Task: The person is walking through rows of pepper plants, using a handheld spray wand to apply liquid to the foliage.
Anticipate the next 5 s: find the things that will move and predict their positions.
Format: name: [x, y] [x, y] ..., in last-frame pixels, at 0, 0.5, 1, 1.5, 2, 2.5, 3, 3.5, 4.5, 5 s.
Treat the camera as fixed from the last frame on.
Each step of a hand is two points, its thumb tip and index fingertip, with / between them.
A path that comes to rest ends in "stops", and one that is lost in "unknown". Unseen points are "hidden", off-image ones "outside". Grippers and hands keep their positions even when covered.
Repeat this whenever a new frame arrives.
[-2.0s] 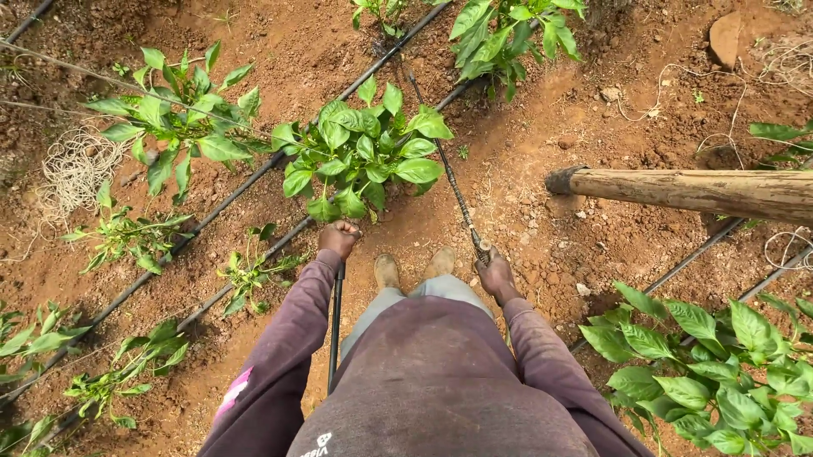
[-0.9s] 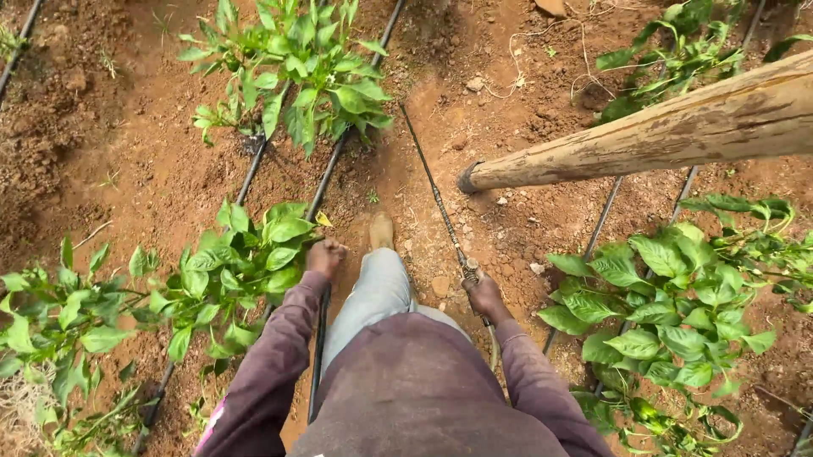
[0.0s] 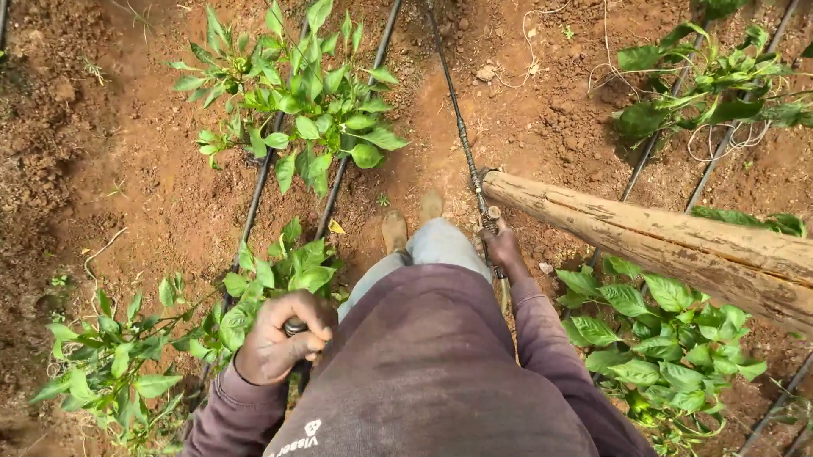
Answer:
black and metal spray wand: [464, 137] [466, 119] [464, 113] [465, 100] [413, 117] [410, 105] [410, 104] [406, 101] [455, 99] [461, 102]
black sprayer pump lever: [299, 349] [334, 280] [335, 267] [335, 271] [334, 309] [340, 288] [335, 283] [330, 282] [323, 269] [351, 229]
left hand: [327, 338]/[321, 336] [342, 188]/[344, 194] [350, 181]/[350, 185] [342, 180]/[341, 184] [346, 247]/[339, 248] [327, 196]/[331, 199] [335, 193]/[330, 199] [329, 190]/[327, 193] [325, 179]/[327, 183] [384, 131]/[384, 135]
right hand: [481, 229]/[501, 217] [480, 211]/[490, 205] [478, 203]/[489, 201] [482, 191]/[495, 181] [457, 193]/[465, 184] [458, 188]/[464, 179] [456, 193]/[463, 178] [456, 184]/[464, 170] [472, 185]/[485, 178] [482, 196]/[494, 185]

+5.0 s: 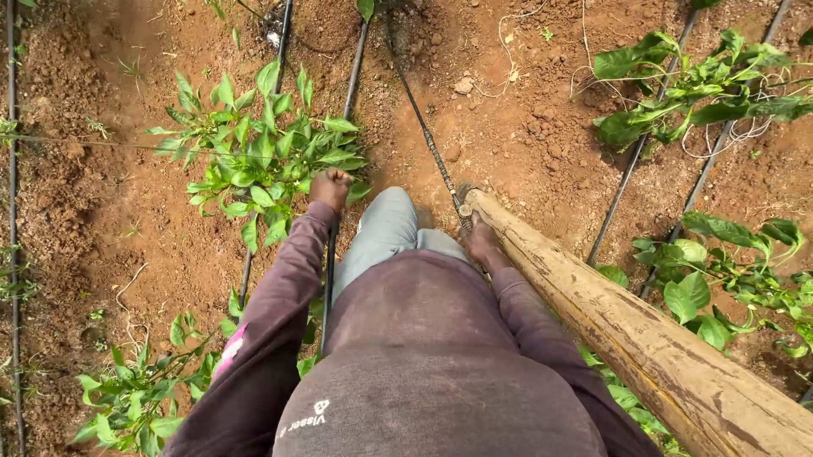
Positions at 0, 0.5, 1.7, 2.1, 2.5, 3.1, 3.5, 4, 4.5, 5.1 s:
black and metal spray wand: [429, 140] [457, 107] outside outside outside outside outside outside outside outside
black sprayer pump lever: [329, 279] [338, 207] [404, 26] outside [412, 42] [455, 39] outside [513, 13] [489, 61] [491, 15]
left hand: [352, 180]/[353, 184] [391, 111]/[389, 110] outside outside outside outside outside outside outside outside
right hand: [457, 232]/[471, 217] [469, 201]/[483, 191] [555, 7]/outside outside outside outside outside outside outside outside

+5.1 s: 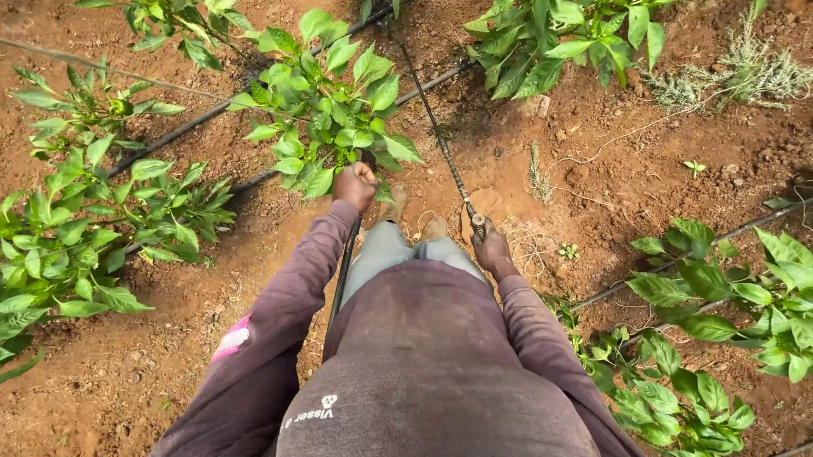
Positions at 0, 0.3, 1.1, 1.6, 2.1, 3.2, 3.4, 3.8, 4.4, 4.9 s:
black and metal spray wand: [441, 141] [446, 160] [455, 183] [535, 213] [631, 147] [673, 118] [662, 107] [624, 78] [637, 58] [635, 52]
black sprayer pump lever: [344, 269] [334, 282] [340, 339] [395, 256] [473, 178] [532, 176] [612, 160] [641, 160] [541, 176] [544, 172]
left hand: [378, 183]/[374, 184] [368, 185]/[366, 188] [355, 276]/[350, 271] [460, 178]/[463, 175] [554, 118]/[561, 117] [605, 93]/[603, 92] [683, 81]/[676, 79] [709, 68]/[694, 65] [582, 64]/[583, 63] [585, 62]/[585, 62]
right hand: [474, 237]/[482, 221] [473, 250]/[481, 235] [488, 265]/[494, 251] [535, 301]/[544, 292] [600, 236]/[611, 232] [664, 206]/[669, 199] [667, 204]/[668, 193] [654, 164]/[653, 150] [674, 146]/[669, 134] [671, 139]/[666, 126]

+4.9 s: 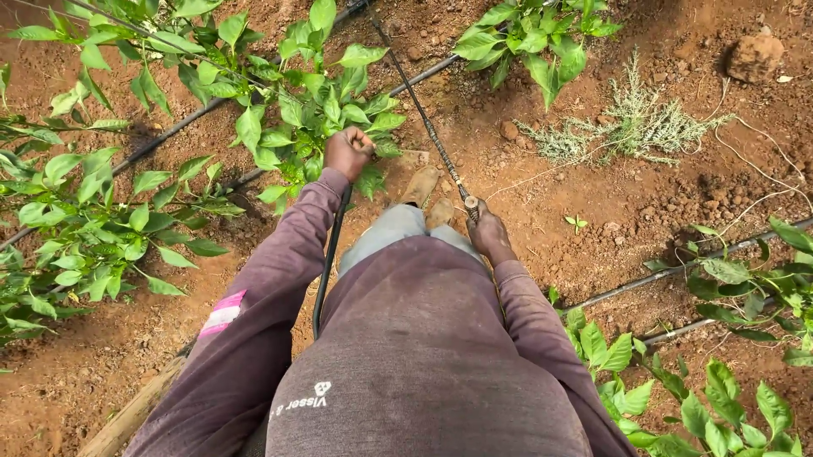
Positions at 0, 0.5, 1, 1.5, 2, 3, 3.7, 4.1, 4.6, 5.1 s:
black and metal spray wand: [432, 133] [440, 136] [440, 144] [512, 219] [640, 184] [689, 88] [630, 40] [626, 37] [628, 34] [656, 54]
black sprayer pump lever: [329, 258] [329, 260] [336, 260] [346, 251] [380, 238] [539, 198] [499, 216] [472, 206] [466, 192] [456, 184]
left hand: [372, 148]/[372, 148] [376, 148]/[375, 147] [394, 154]/[394, 155] [395, 157]/[402, 157] [464, 168]/[461, 154] [591, 169]/[580, 173] [548, 121]/[541, 120] [511, 102]/[511, 102] [521, 87]/[518, 87] [512, 83]/[513, 82]
right hand: [469, 221]/[475, 203] [478, 227]/[485, 210] [478, 238]/[486, 219] [544, 307]/[555, 294] [603, 272]/[618, 265] [667, 191]/[678, 179] [646, 147]/[652, 123] [642, 146]/[646, 122] [639, 145]/[644, 124] [645, 164]/[655, 148]

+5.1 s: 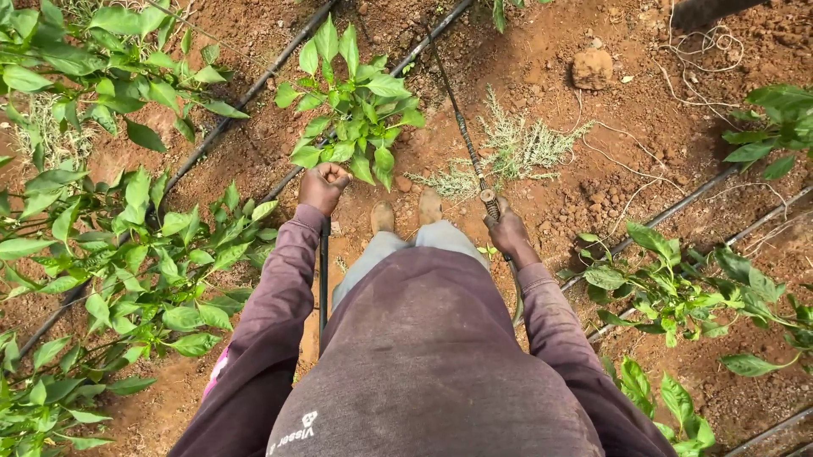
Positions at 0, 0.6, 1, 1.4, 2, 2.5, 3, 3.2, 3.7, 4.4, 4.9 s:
black and metal spray wand: [462, 124] [496, 134] [491, 136] [491, 137] [496, 163] [566, 110] [615, 32] [622, 22] [637, 1] outside outside
black sprayer pump lever: [323, 279] [318, 272] [314, 267] [317, 263] [331, 323] [373, 245] [385, 167] [388, 152] [409, 142] [463, 154] [483, 150]
left hand: [349, 177]/[349, 177] [349, 176]/[349, 174] [351, 173]/[350, 171] [352, 170]/[353, 168] [338, 295]/[339, 294] [406, 150]/[405, 157] [441, 63]/[439, 70] [435, 44]/[435, 48] [450, 38]/[448, 39] [499, 36]/[489, 47] [505, 26]/[497, 40]
right hand: [483, 219]/[493, 199] [496, 227]/[510, 214] [490, 229]/[502, 219] [486, 232]/[504, 220] [516, 248]/[527, 238] [550, 212]/[564, 201] [581, 138]/[596, 131] [600, 122]/[609, 121] [616, 114]/[626, 114] [654, 101]/[659, 98] [636, 53]/[635, 50]

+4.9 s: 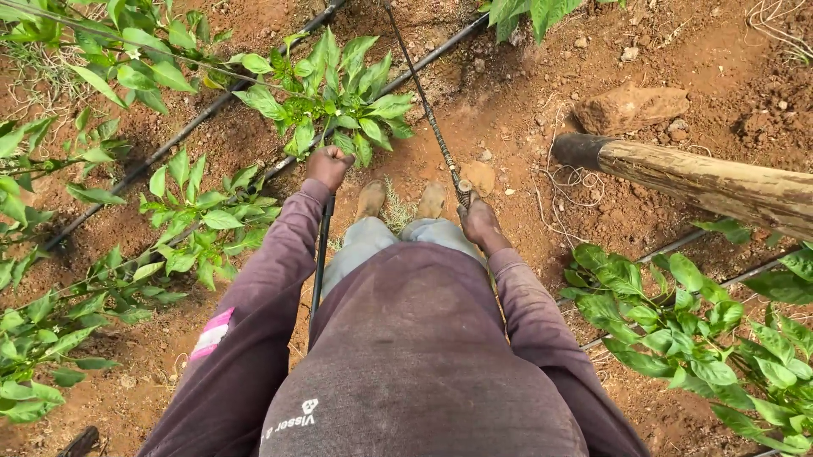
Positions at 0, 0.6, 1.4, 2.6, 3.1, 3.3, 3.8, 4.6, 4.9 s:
black and metal spray wand: [432, 121] [432, 110] [438, 120] [450, 193] [472, 187] [501, 181] [594, 131] [635, 48] [653, 27]
black sprayer pump lever: [319, 267] [298, 316] [340, 259] [345, 270] [345, 251] [351, 316] [368, 193] [360, 135] [389, 122]
left hand: [358, 157]/[349, 167] [328, 270]/[314, 278] [386, 164]/[383, 166] [380, 162]/[381, 168] [392, 151]/[397, 156] [357, 281]/[359, 293] [429, 112]/[425, 127] [421, 25]/[422, 28] [450, 14]/[451, 19]
right hand: [462, 206]/[472, 197] [468, 206]/[478, 194] [472, 223]/[482, 204] [501, 262]/[505, 248] [508, 269]/[513, 254] [518, 274]/[524, 265] [550, 225]/[564, 225] [590, 146]/[603, 153] [601, 131]/[612, 138]

